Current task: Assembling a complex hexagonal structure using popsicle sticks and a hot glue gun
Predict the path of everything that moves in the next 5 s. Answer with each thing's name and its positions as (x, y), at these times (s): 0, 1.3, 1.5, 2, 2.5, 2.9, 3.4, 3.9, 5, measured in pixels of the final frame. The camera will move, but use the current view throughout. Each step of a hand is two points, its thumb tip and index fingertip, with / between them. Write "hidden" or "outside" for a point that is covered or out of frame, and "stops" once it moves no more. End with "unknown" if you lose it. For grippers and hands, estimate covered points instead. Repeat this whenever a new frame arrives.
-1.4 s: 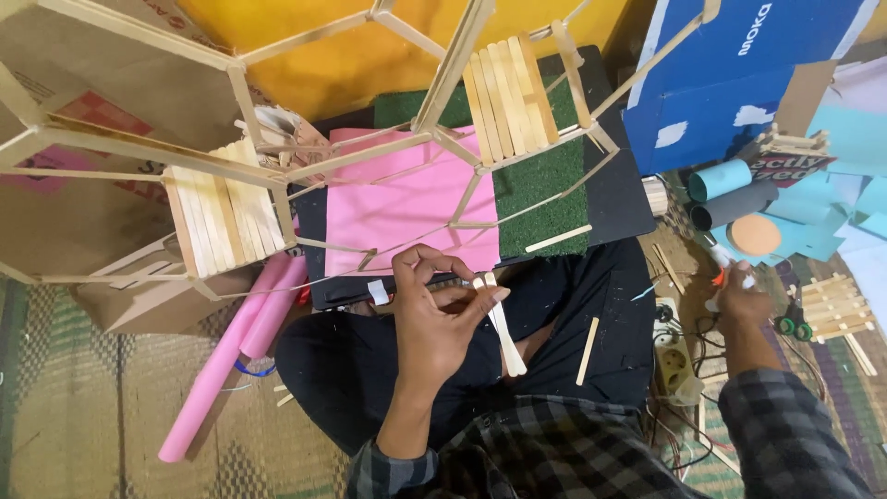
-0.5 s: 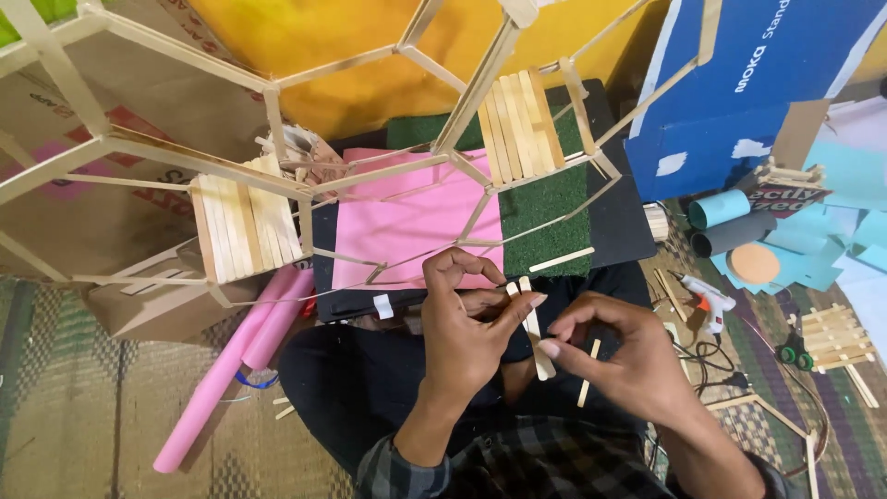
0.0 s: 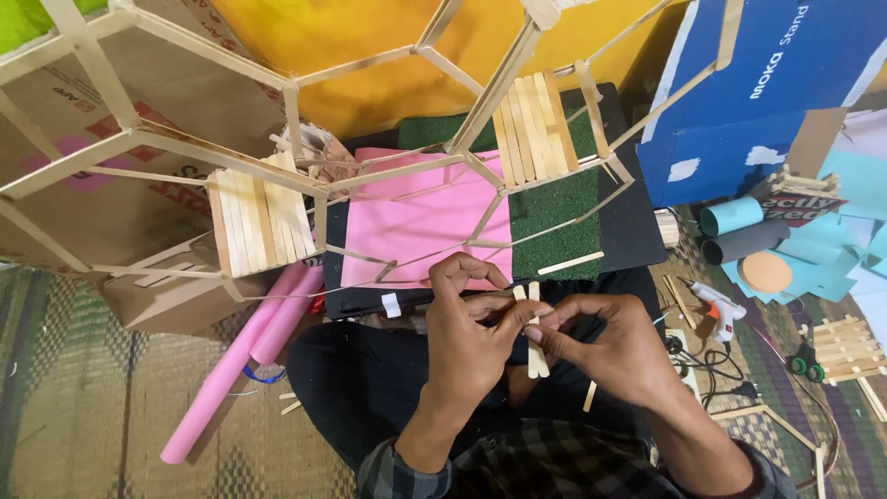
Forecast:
wooden popsicle stick: (535, 330) (583, 106) (580, 108) (565, 103) (570, 106) (569, 105) (573, 115) stops
wooden popsicle stick: (528, 330) (466, 290) (439, 283) (400, 155) (394, 110) (410, 121) (431, 136) hidden hidden
left hand: (539, 305)/(480, 267) (460, 270)/(406, 240) (437, 254)/(403, 232) (431, 154)/(427, 148) (455, 122)/(413, 98) (442, 117)/(402, 68) (440, 167)/(437, 151) (450, 177)/(467, 114) (497, 185)/(496, 177)
right hand: (535, 339)/(540, 338) (605, 104)/(596, 110) (607, 99)/(593, 106) (584, 98)/(581, 110) (585, 105)/(582, 111) (587, 109)/(583, 111) (597, 105)/(588, 111) (567, 177)/(560, 147) (596, 168)/(579, 160)

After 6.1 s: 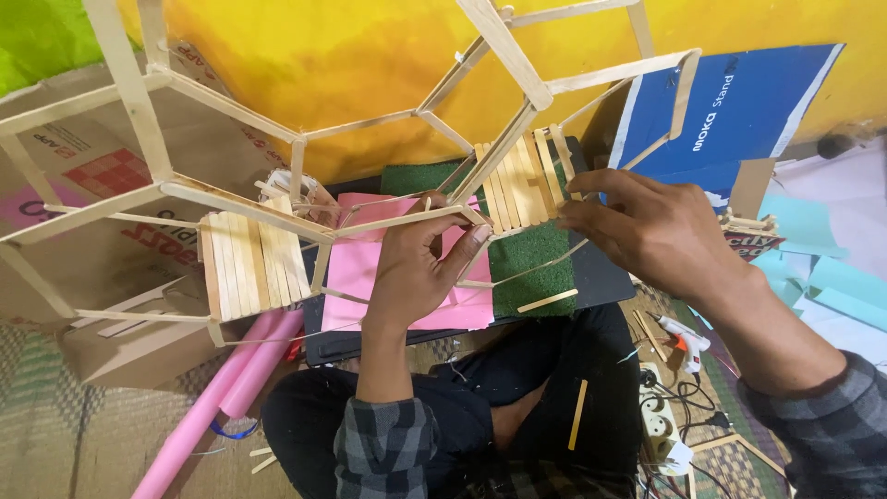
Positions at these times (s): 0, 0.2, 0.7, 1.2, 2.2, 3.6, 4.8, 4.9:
wooden popsicle stick: (549, 169) (548, 168) (550, 163) (550, 163) (567, 156) (575, 153) (576, 146) (575, 143)
wooden popsicle stick: hidden hidden hidden (467, 280) (519, 191) (546, 363) hidden hidden
left hand: (486, 235)/(485, 228) (487, 234)/(484, 229) (485, 240)/(475, 228) (528, 303)/(510, 282) (554, 229)/(532, 185) (547, 314)/(578, 279) (526, 227)/(539, 134) (531, 211)/(536, 127)
right hand: (575, 219)/(572, 208) (584, 215)/(571, 210) (833, 146)/(767, 162) (567, 130)/(554, 94) (551, 135)/(536, 104) (627, 326)/(619, 317) (586, 171)/(580, 181) (585, 170)/(578, 177)

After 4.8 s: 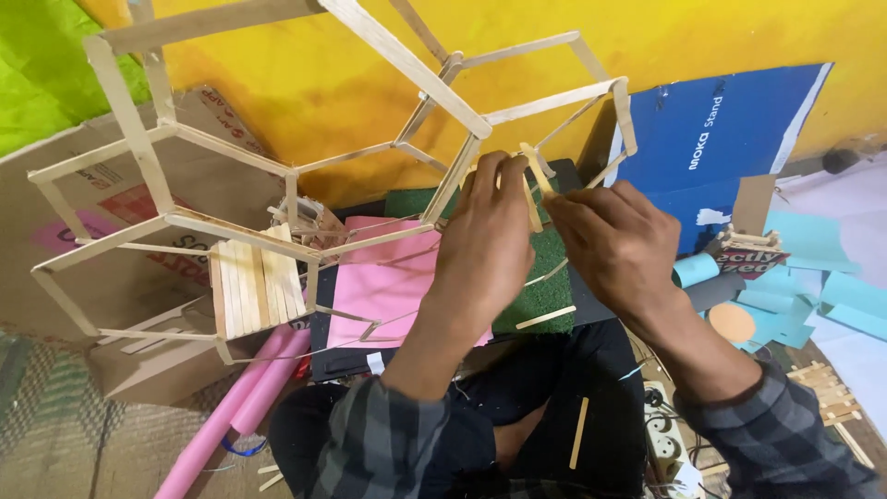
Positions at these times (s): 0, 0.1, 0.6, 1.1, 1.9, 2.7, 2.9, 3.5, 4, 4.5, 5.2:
wooden popsicle stick: (541, 177) (540, 174) (547, 171) (545, 182) (543, 187) (546, 190) (544, 191) (546, 190) (546, 190) (545, 185) (526, 204)
left hand: (510, 251)/(517, 165) (516, 236)/(517, 157) (520, 226)/(512, 152) (526, 220)/(516, 156) (519, 221)/(514, 158) (518, 196)/(522, 138) (518, 197)/(524, 144) (522, 199)/(522, 153) (522, 205)/(523, 146) (507, 310)/(515, 275) (498, 274)/(426, 187)
right hand: (562, 198)/(556, 207) (561, 197)/(555, 204) (564, 194)/(561, 202) (553, 216)/(556, 212) (554, 221)/(552, 220) (560, 221)/(557, 222) (567, 219)/(558, 221) (564, 222)/(559, 223) (567, 223)/(557, 227) (564, 227)/(558, 222) (561, 234)/(555, 232)

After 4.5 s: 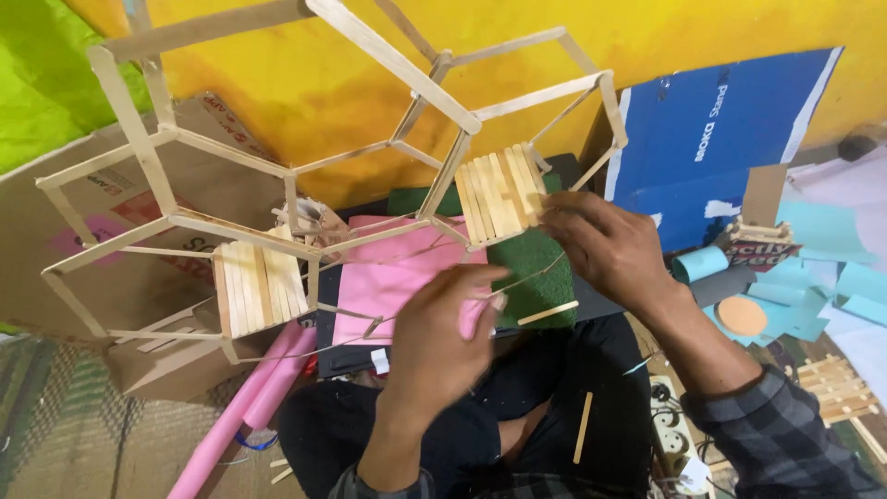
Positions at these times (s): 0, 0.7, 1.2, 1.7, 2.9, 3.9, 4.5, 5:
wooden popsicle stick: (534, 183) (512, 203) stops
wooden popsicle stick: hidden hidden hidden hidden (424, 437) (445, 425) (339, 352) (347, 346)
wooden popsicle stick: hidden hidden (573, 205) hidden hidden (563, 243) stops
left hand: (496, 306)/(503, 271) (490, 271)/(419, 189) (482, 290)/(405, 207) (530, 390)/(501, 349) (466, 451)/(467, 427) (463, 432)/(468, 431) (375, 341)/(359, 314) (378, 329)/(383, 324)
right hand: (554, 225)/(548, 219) (551, 231)/(545, 230) (690, 223)/(709, 215) (767, 316)/(767, 319) (639, 377)/(641, 378) (511, 419)/(509, 419) (450, 319)/(456, 278) (450, 305)/(452, 299)

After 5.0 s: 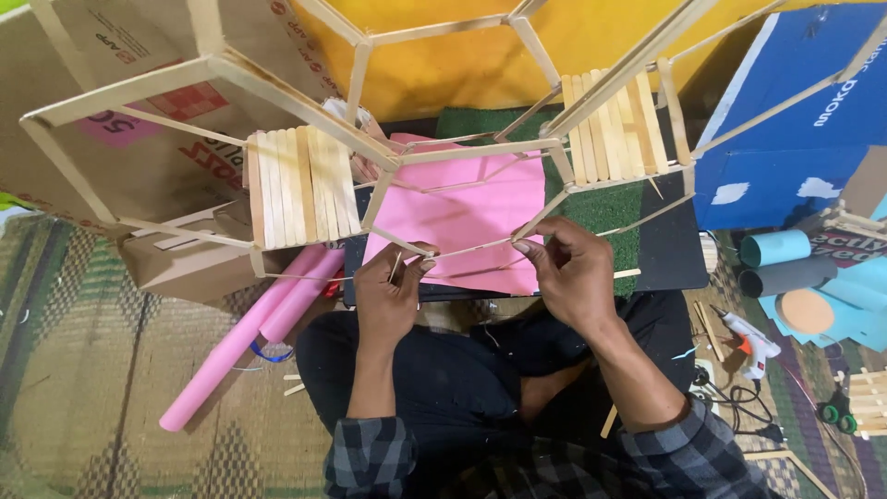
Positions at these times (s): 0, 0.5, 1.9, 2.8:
wooden popsicle stick: (395, 268) (396, 268) (384, 274) (481, 454)
left hand: (432, 253)/(438, 249) (435, 255)/(441, 250) (425, 267)/(416, 238) (478, 460)/(520, 484)
right hand: (516, 240)/(520, 233) (516, 237)/(523, 232) (531, 251)/(535, 221) (880, 400)/(873, 408)

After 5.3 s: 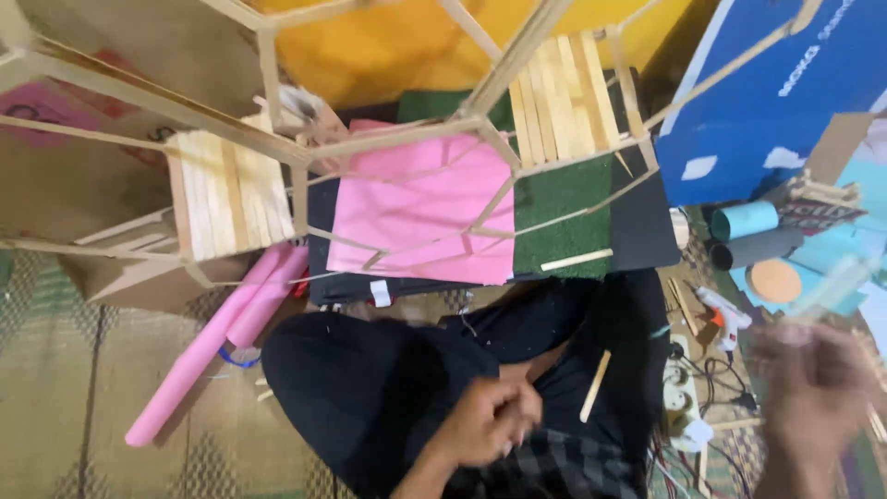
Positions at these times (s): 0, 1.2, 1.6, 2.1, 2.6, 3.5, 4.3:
white hot glue gun: (723, 315) (731, 311) (812, 301) (704, 289) (623, 356) (606, 341) (602, 342)
wooden popsicle stick: hidden (486, 337) (499, 333) (507, 319) (515, 330) stops
left hand: (516, 401)/(526, 410) (499, 339)/(512, 314) (511, 335)/(532, 307) (516, 321)/(544, 295) (522, 330)/(539, 334) (524, 332)/(555, 331) (521, 335)/(552, 326)
right hand: (794, 332)/(813, 324) (727, 325)/(748, 334) (773, 330)/(838, 325) (670, 343)/(666, 279) (619, 359)/(587, 308) (590, 354)/(579, 339) (586, 353)/(569, 329)

